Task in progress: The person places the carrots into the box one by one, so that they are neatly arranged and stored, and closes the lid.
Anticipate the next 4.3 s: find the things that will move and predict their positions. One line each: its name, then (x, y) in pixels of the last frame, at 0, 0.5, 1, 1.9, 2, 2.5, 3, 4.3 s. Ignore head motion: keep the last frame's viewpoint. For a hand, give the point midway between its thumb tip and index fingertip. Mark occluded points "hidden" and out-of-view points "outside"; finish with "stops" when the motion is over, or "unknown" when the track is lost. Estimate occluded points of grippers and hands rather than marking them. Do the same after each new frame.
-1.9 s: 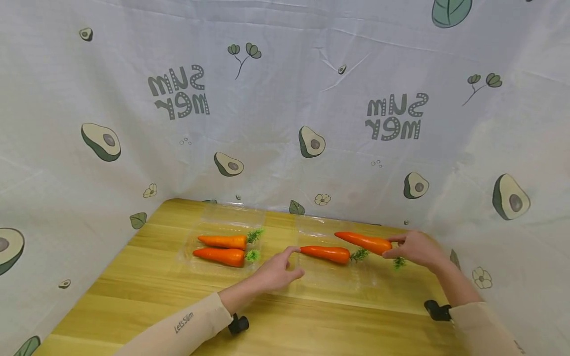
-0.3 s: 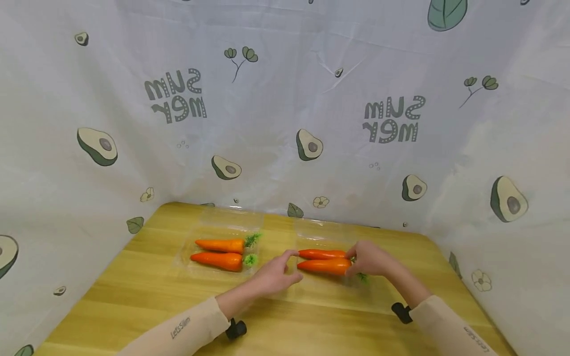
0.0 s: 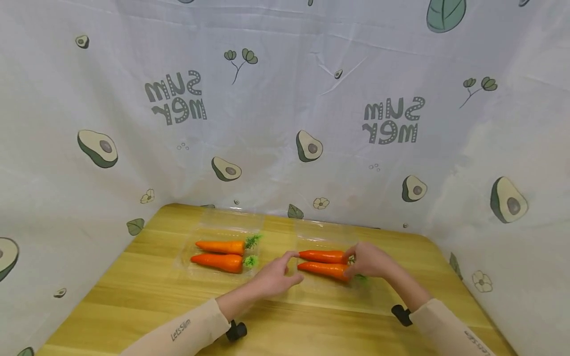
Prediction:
orange carrot with green top: (329, 270) (329, 271) (344, 271) stops
left hand: (313, 268) (312, 267) (302, 255) (240, 217) (232, 213) (213, 209) (209, 210) (207, 228)
right hand: (355, 273) (355, 273) (336, 256) (301, 240) (298, 238) (283, 228) (276, 222) (272, 230)

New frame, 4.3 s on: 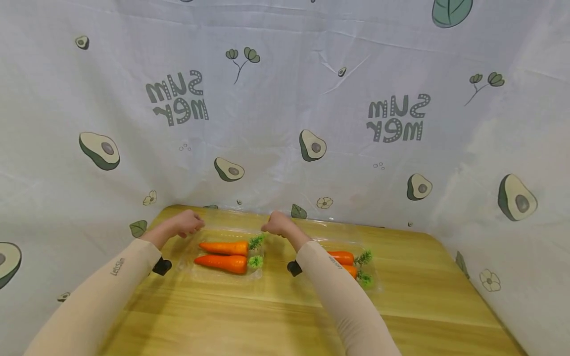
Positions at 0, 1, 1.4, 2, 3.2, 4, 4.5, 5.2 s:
left hand: (210, 229) (209, 223) (207, 217) (205, 206) (193, 210) (188, 222) (187, 231) (183, 240)
right hand: (276, 230) (276, 228) (276, 226) (273, 225) (273, 226) (272, 233) (271, 237) (271, 245)

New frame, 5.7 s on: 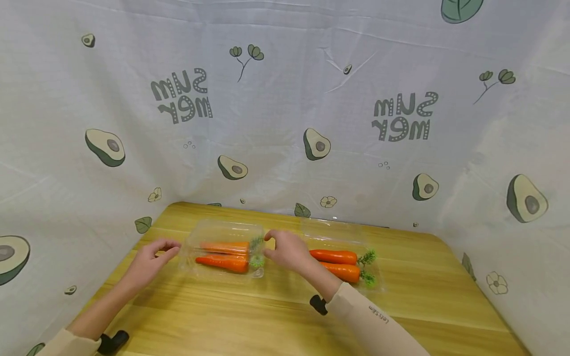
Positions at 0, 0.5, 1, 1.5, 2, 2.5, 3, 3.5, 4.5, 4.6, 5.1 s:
left hand: (188, 248) (191, 259) (193, 272) (196, 273) (195, 273) (196, 272) (196, 272) (197, 271) (197, 270) (197, 270) (192, 262)
right hand: (274, 248) (274, 251) (274, 252) (274, 253) (275, 254) (275, 258) (273, 263) (265, 275) (272, 278) (272, 278) (262, 278)

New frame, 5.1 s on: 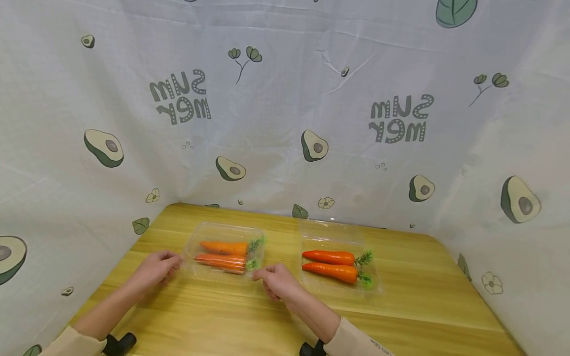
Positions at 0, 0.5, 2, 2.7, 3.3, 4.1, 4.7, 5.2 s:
left hand: (189, 262) (194, 245) (302, 240) (324, 229) (324, 220) (318, 220) (310, 224) (309, 232)
right hand: (260, 279) (273, 274) (327, 246) (348, 240) (357, 236) (369, 231) (374, 235) (373, 240)

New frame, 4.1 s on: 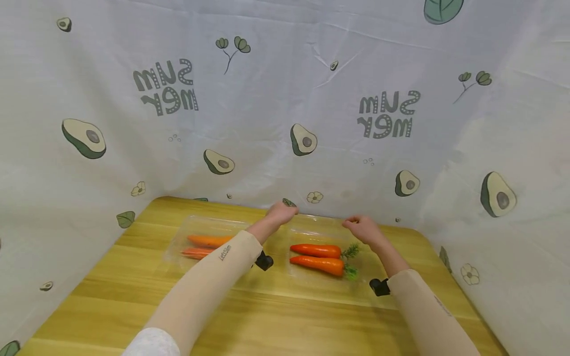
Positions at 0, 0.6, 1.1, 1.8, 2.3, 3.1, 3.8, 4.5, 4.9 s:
left hand: (306, 214) (298, 218) (297, 225) (298, 226) (298, 223) (301, 211) (303, 207) (304, 217) (305, 229)
right hand: (356, 225) (360, 229) (360, 233) (359, 235) (361, 233) (364, 229) (367, 230) (369, 237) (370, 242)

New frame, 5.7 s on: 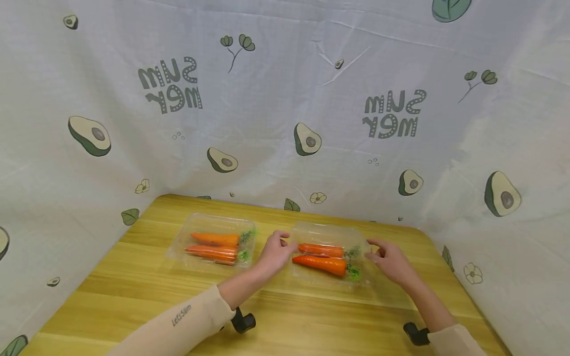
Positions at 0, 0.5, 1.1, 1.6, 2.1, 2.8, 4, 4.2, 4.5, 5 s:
left hand: (306, 242) (304, 252) (307, 263) (307, 276) stops
right hand: (377, 248) (378, 257) (379, 261) (381, 264) (381, 271) (383, 275) (377, 283) stops

